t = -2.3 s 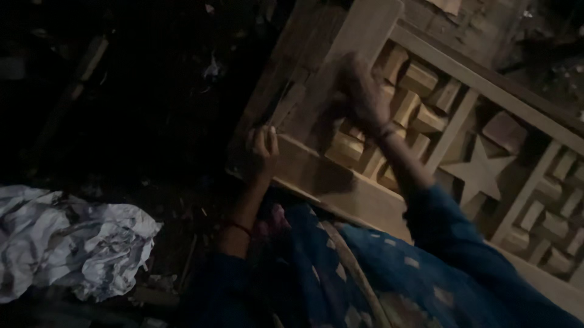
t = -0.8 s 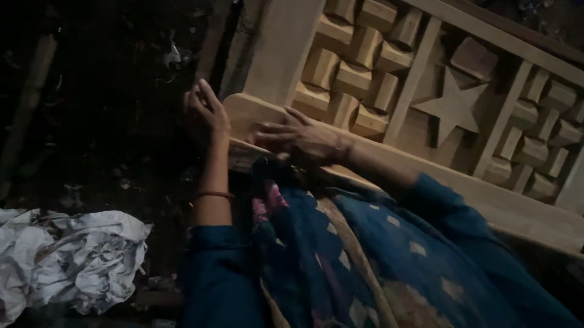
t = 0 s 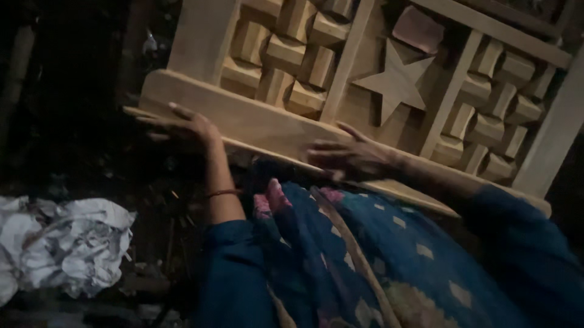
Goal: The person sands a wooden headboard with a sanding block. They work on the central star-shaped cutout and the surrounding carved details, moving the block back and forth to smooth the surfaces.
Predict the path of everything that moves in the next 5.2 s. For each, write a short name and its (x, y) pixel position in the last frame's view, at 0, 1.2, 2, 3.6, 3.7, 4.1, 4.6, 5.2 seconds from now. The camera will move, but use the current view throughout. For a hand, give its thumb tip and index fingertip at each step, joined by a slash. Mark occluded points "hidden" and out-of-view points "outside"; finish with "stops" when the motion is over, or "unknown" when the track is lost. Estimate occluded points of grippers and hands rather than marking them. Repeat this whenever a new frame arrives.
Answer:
dark reddish-brown sandpaper pad: (321, 157) (217, 111) (275, 127) (388, 161) (399, 166) (318, 140) (284, 141) (259, 129)
left hand: (175, 103)/(142, 117) (165, 109)/(157, 105) (155, 106)/(155, 109) (192, 142)/(170, 118) (163, 107)/(154, 106) (165, 113)/(159, 111) (170, 114)/(166, 109) (175, 108)/(167, 107)
right hand: (332, 182)/(311, 160) (232, 139)/(218, 118) (278, 152)/(269, 111) (393, 165)/(382, 139) (407, 165)/(391, 145) (328, 142)/(318, 118) (295, 134)/(280, 110) (278, 117)/(268, 108)

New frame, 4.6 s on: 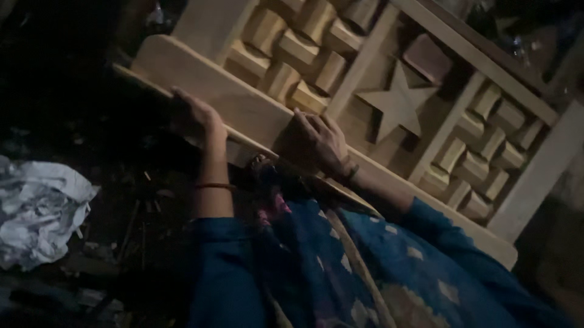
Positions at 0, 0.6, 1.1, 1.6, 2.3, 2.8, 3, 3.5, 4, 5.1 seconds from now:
dark reddish-brown sandpaper pad: (297, 138) (272, 123) (222, 93) (239, 100) (209, 14) (186, 20) (203, 32) (229, 41) (239, 58) (252, 74)
left hand: (178, 93)/(173, 88) (185, 88)/(175, 86) (192, 87)/(178, 85) (180, 85)/(165, 90) (177, 83)/(165, 87) (170, 81)/(159, 87) (174, 81)/(161, 91) (178, 82)/(159, 86) (180, 83)/(162, 87) (193, 88)/(181, 93)
right hand: (308, 134)/(299, 108) (293, 115)/(285, 104) (225, 117)/(218, 76) (239, 105)/(229, 72) (206, 7)/(201, 9) (189, 17)/(180, 22) (202, 35)/(194, 39) (226, 39)/(224, 38) (236, 58)/(242, 55) (241, 60)/(238, 60)

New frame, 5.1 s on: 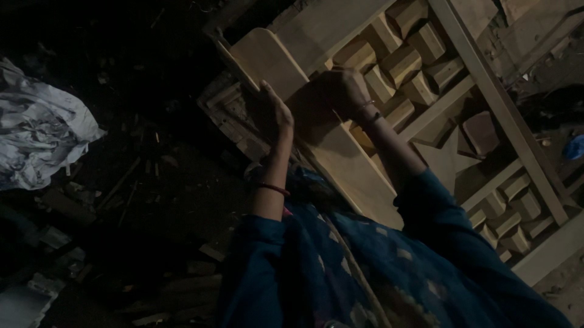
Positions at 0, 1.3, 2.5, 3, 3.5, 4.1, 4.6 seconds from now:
dark reddish-brown sandpaper pad: (327, 96) (336, 92) (328, 86) (334, 79) (324, 83) stops
right hand: (322, 80)/(319, 78) (332, 67)/(332, 65) (324, 75)/(325, 70) (332, 68)/(330, 64) (330, 75)/(330, 66) (335, 70)/(331, 65) (333, 69)/(332, 63)

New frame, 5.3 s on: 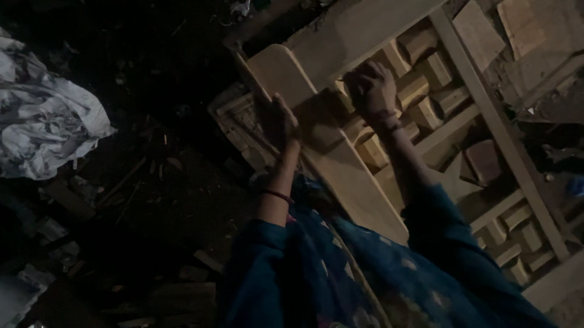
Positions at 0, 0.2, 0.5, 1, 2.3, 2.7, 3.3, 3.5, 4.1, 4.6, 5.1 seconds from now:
dark reddish-brown sandpaper pad: (349, 93) (339, 99) (334, 94) (354, 82) (329, 101) (330, 101) (328, 100) (332, 96) (359, 84) (348, 92) (353, 86)
right hand: (348, 83)/(345, 80) (346, 86)/(346, 82) (346, 83)/(343, 75) (359, 80)/(347, 64) (332, 98)/(336, 88) (331, 106)/(330, 103) (339, 97)/(332, 88) (342, 97)/(323, 88) (365, 83)/(354, 75) (344, 80)/(337, 76) (341, 76)/(341, 59)

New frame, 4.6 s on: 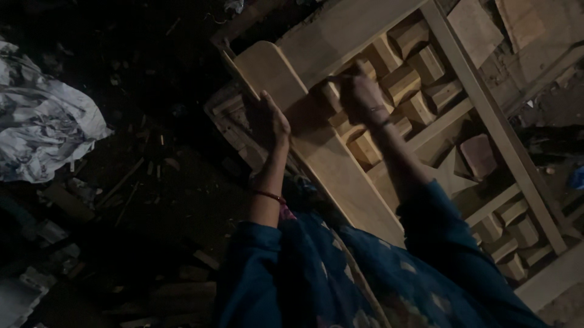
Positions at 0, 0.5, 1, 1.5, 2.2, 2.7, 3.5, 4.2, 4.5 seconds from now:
dark reddish-brown sandpaper pad: (345, 89) (349, 82) (257, 57) (261, 74) (294, 103) (322, 129) (355, 115) (430, 261) (448, 319)
left hand: (273, 99)/(251, 85) (271, 99)/(251, 88) (262, 92)/(244, 87) (257, 95)/(246, 87) (251, 96)/(256, 87) (259, 95)/(255, 90) (257, 96)/(250, 94) (254, 97)/(247, 89) (248, 95)/(244, 86)
right hand: (341, 77)/(334, 73) (337, 73)/(337, 56) (252, 44)/(251, 42) (249, 48)/(253, 50) (279, 81)/(278, 83) (323, 122)/(309, 117) (349, 99)/(345, 90) (448, 245)/(431, 245) (442, 297)/(439, 296)

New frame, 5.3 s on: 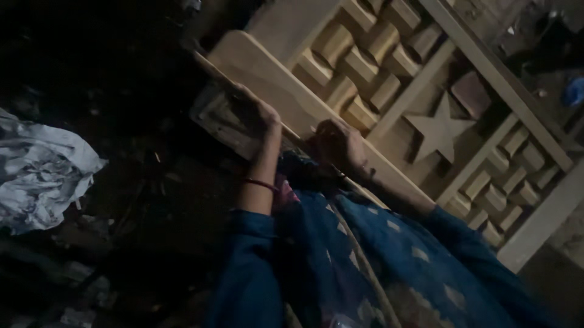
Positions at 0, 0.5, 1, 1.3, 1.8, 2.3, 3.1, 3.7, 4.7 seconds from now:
dark reddish-brown sandpaper pad: (319, 149) (383, 148) (340, 161) (303, 129) (359, 163) (320, 116) (298, 124) (309, 119) (312, 118)
left hand: (247, 90)/(233, 85) (236, 74)/(213, 66) (227, 60)/(206, 53) (223, 62)/(206, 52) (226, 60)/(215, 55) (226, 60)/(217, 51) (225, 61)/(213, 54) (222, 60)/(214, 56) (222, 68)/(215, 55)
right hand: (320, 140)/(323, 135) (380, 130)/(372, 130) (329, 158)/(333, 157) (294, 124)/(293, 123) (350, 161)/(345, 158) (310, 119)/(307, 116) (288, 123)/(285, 121) (314, 104)/(310, 101) (297, 100)/(290, 98)

